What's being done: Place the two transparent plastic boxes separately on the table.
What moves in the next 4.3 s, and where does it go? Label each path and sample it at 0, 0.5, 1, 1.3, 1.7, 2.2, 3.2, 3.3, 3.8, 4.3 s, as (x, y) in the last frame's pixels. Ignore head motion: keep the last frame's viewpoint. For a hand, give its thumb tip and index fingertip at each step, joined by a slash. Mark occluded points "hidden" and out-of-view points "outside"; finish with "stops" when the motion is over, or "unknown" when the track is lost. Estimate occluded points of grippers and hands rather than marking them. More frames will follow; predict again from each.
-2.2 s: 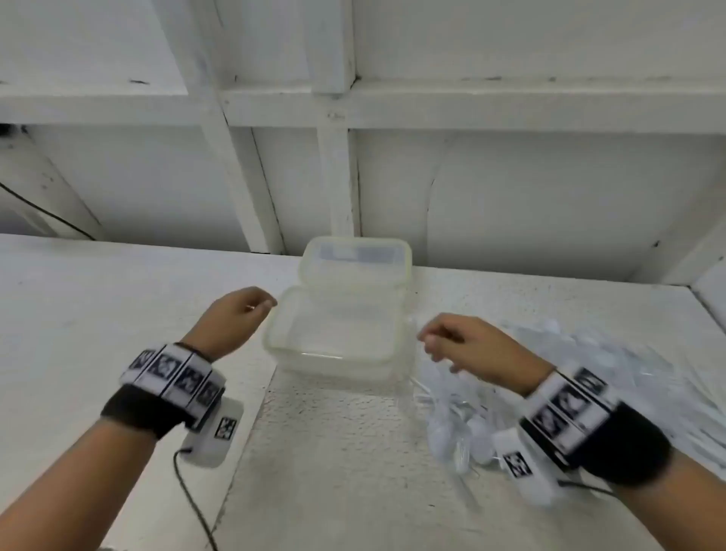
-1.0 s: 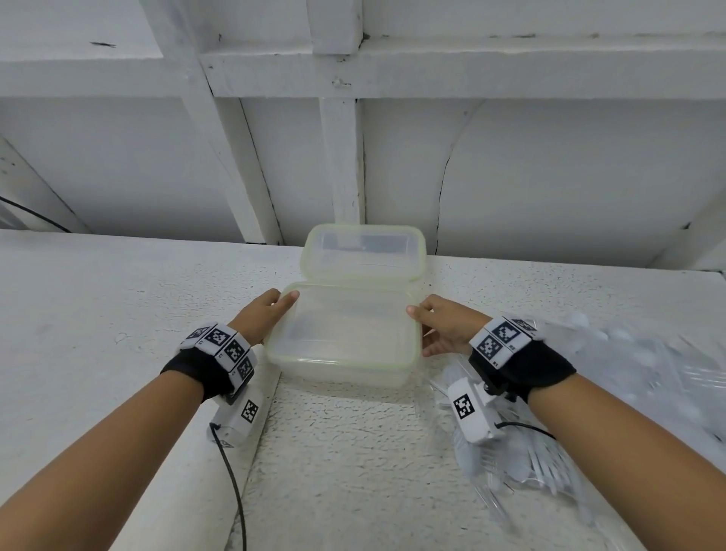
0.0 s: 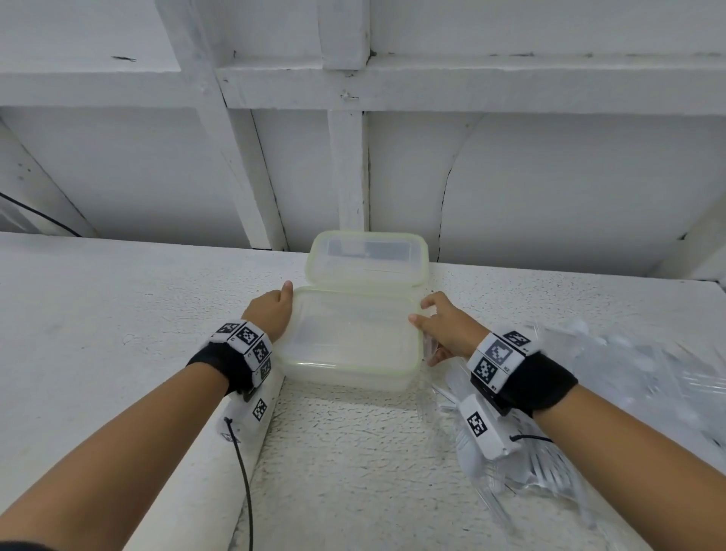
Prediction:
large clear plastic box: (351, 351) (349, 374) (352, 381) (352, 379) (351, 377) (351, 374) (339, 367) (324, 362) (349, 362) (352, 361)
large green-rimmed clear lid: (351, 332) (348, 356) (351, 360) (351, 360) (350, 360) (351, 359) (413, 301) (403, 309) (359, 381) (355, 386)
left hand: (286, 280)/(284, 301) (294, 343)/(269, 397) (299, 352)/(306, 359) (299, 352)/(303, 362) (297, 354)/(303, 364) (299, 353)/(301, 364) (273, 328)/(278, 328) (258, 321)/(266, 321) (277, 332)/(283, 336) (292, 303)/(299, 324)
right hand: (407, 313)/(416, 309) (398, 339)/(404, 315) (393, 336)/(403, 341) (389, 320)/(388, 341) (385, 323)/(381, 341) (387, 319)/(385, 338) (440, 264)/(426, 255) (440, 275)/(420, 268) (398, 318)/(392, 345) (392, 329)/(397, 343)

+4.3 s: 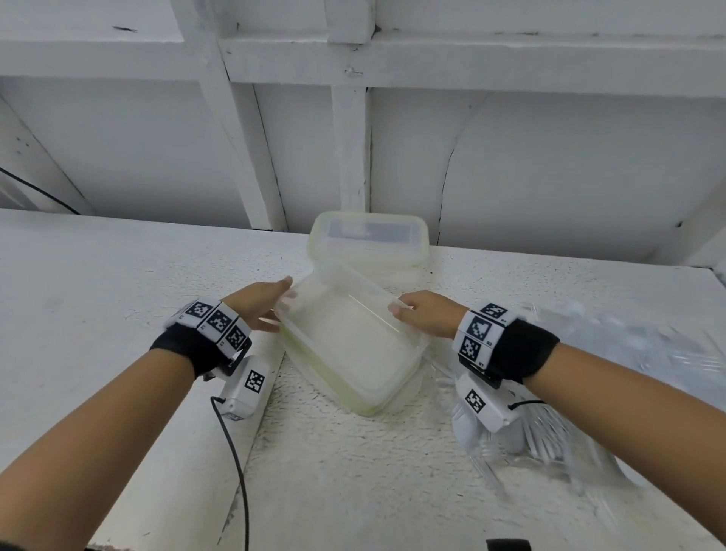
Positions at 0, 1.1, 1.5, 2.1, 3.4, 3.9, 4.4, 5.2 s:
small clear plastic box: hidden (367, 256) (367, 254) (367, 255) (349, 254) (350, 254) (349, 259) (353, 253)
small green-rimmed clear lid: (369, 239) (367, 236) (368, 237) (367, 240) (349, 241) (349, 242) (349, 249) (349, 205)
left hand: (293, 279)/(300, 300) (313, 230)/(317, 236) (311, 233)/(318, 237) (318, 231)/(323, 237) (304, 249)/(307, 267) (307, 245)/(305, 267) (304, 250)/(303, 270) (305, 180)/(322, 199)
right hand: (391, 305)/(396, 321) (422, 239)/(420, 242) (419, 235)/(420, 239) (423, 236)/(432, 238) (396, 254)/(398, 264) (396, 225)/(401, 233) (372, 229)/(386, 243) (372, 201)/(361, 189)

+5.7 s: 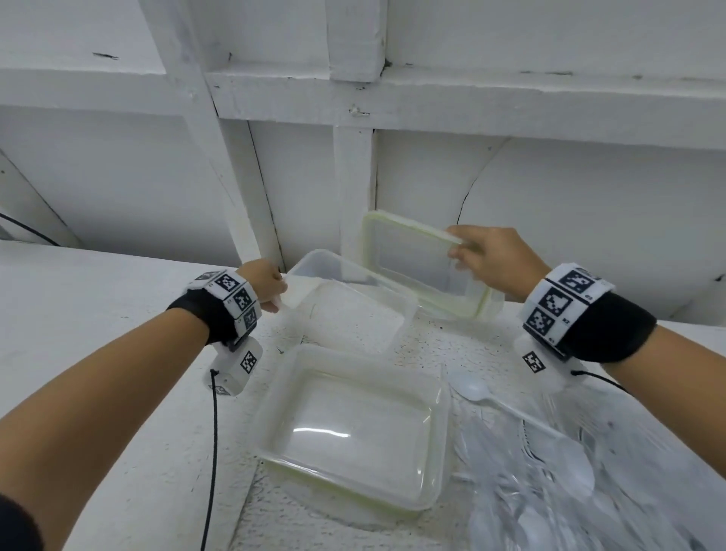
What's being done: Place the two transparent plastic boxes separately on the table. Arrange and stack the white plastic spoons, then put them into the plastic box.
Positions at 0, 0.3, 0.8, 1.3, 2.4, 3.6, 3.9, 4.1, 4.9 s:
large clear plastic box: (352, 426) (352, 426) (352, 426) (352, 426) (352, 426) (328, 423) (337, 411) (344, 409) (347, 413)
large green-rimmed clear lid: (352, 449) (352, 449) (352, 449) (352, 449) (352, 449) (330, 445) (336, 434) (343, 431) (350, 436)
small clear plastic box: (349, 301) (323, 275) (357, 294) (366, 308) (360, 302) stops
small green-rimmed clear lid: (428, 265) (426, 295) (369, 324) (367, 327) (362, 321) stops
left hand: (282, 283)/(280, 297) (253, 264)/(259, 263) (292, 276)/(291, 285) (314, 270)/(306, 297) (298, 274)/(294, 286) (266, 365)/(262, 384) (275, 358)/(269, 379) (281, 360)/(275, 380) (523, 548)/(523, 535)
right hand: (452, 247)/(440, 231) (442, 270)/(431, 264) (422, 257)/(401, 286) (427, 285)/(431, 302) (429, 282)/(431, 288) (414, 392)/(413, 392) (422, 386)/(415, 392) (428, 382)/(428, 385) outside

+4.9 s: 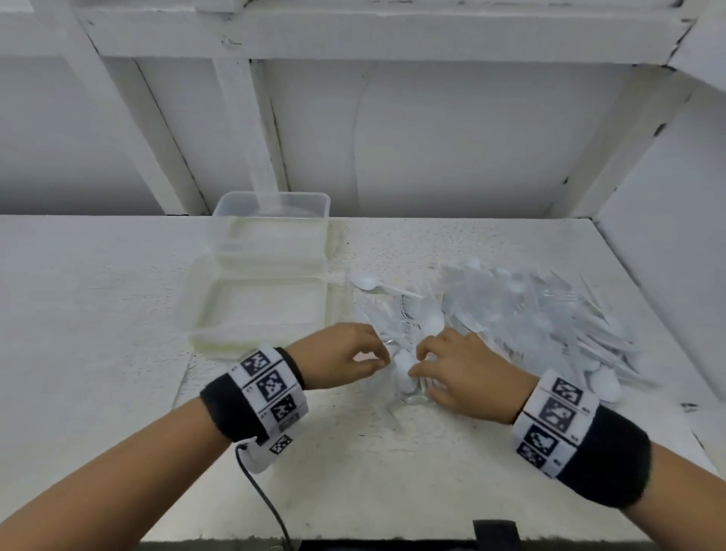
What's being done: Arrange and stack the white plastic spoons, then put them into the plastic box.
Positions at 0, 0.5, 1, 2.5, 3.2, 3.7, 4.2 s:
stack of white plastic spoons: hidden hidden hidden (360, 292) (379, 313) (375, 292) (364, 278)
bunch of white plastic cutlery: hidden hidden hidden hidden hidden (408, 328) (434, 297)
left hand: (383, 362)/(388, 359) (380, 370)/(386, 358) (405, 345)/(399, 344) (342, 302)/(341, 315) (379, 340)/(364, 347) (361, 323)/(353, 334) (363, 306)/(367, 318)
right hand: (423, 396)/(410, 380) (446, 337)/(431, 322) (436, 341)/(419, 330) (383, 335)/(389, 340) (430, 305)/(421, 305) (398, 350)/(417, 350) (434, 316)/(437, 320)

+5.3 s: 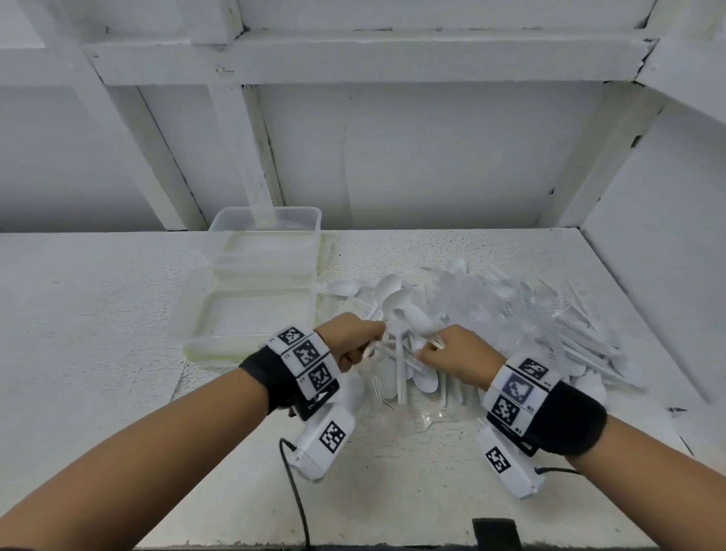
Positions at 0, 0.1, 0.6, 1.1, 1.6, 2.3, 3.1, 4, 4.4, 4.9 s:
stack of white plastic spoons: (380, 299) (370, 301) (324, 282) (327, 278) (337, 271) (347, 281) (363, 300) (352, 280) (339, 268) (327, 264)
bunch of white plastic cutlery: (423, 327) (411, 330) (403, 323) (408, 299) (408, 246) (390, 234) (396, 240) (402, 243) (393, 261) (397, 275)
left hand: (377, 338)/(372, 345) (360, 334)/(359, 341) (323, 303)/(326, 309) (331, 295)/(336, 301) (341, 279)/(354, 295) (349, 290)/(367, 301) (359, 284)/(390, 302) (359, 276)/(370, 278) (357, 253)/(357, 262) (341, 261)/(343, 273)
right hand: (418, 352)/(435, 364) (399, 356)/(418, 362) (401, 341)/(417, 350) (398, 314)/(401, 325) (385, 258)/(391, 267) (372, 254)/(376, 264) (375, 260)/(380, 263) (389, 250)/(389, 248) (381, 262)/(383, 282) (395, 264)/(389, 284)

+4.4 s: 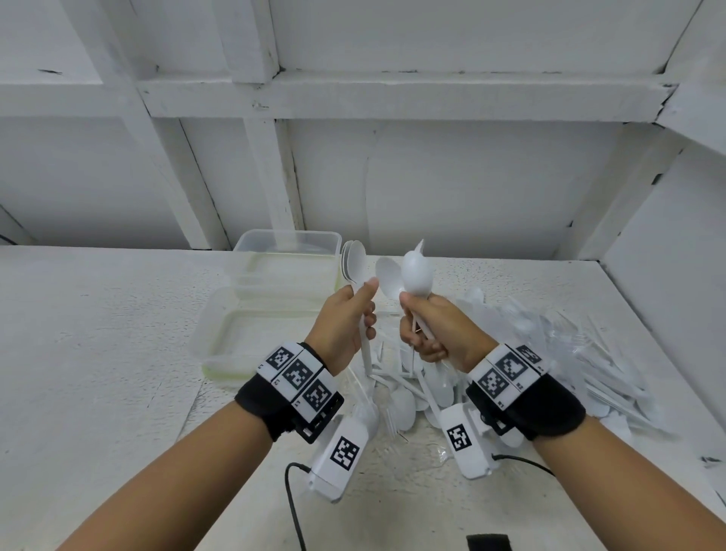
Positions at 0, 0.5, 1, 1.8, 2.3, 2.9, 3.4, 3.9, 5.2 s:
stack of white plastic spoons: (360, 295) (348, 291) (343, 291) (337, 287) (339, 287) (347, 290) (367, 292) (366, 296) (275, 292)
bunch of white plastic cutlery: (413, 291) (417, 304) (394, 310) (396, 310) (379, 301) (387, 288) hidden hidden hidden
left hand: (378, 281)/(377, 290) (361, 288)/(363, 300) (356, 280)/(357, 296) (359, 284)/(365, 285) (360, 278)/(356, 294) (346, 279)/(366, 280) (371, 284)/(391, 288) (369, 290)/(377, 294) (209, 246)/(219, 261)
right hand: (401, 291)/(402, 310) (414, 293)/(408, 313) (388, 307)/(395, 334) (387, 295)/(383, 298) (378, 301)/(372, 281) (396, 297)/(384, 283) (379, 278)/(368, 270) (381, 271)/(359, 261) (302, 295)/(289, 287)

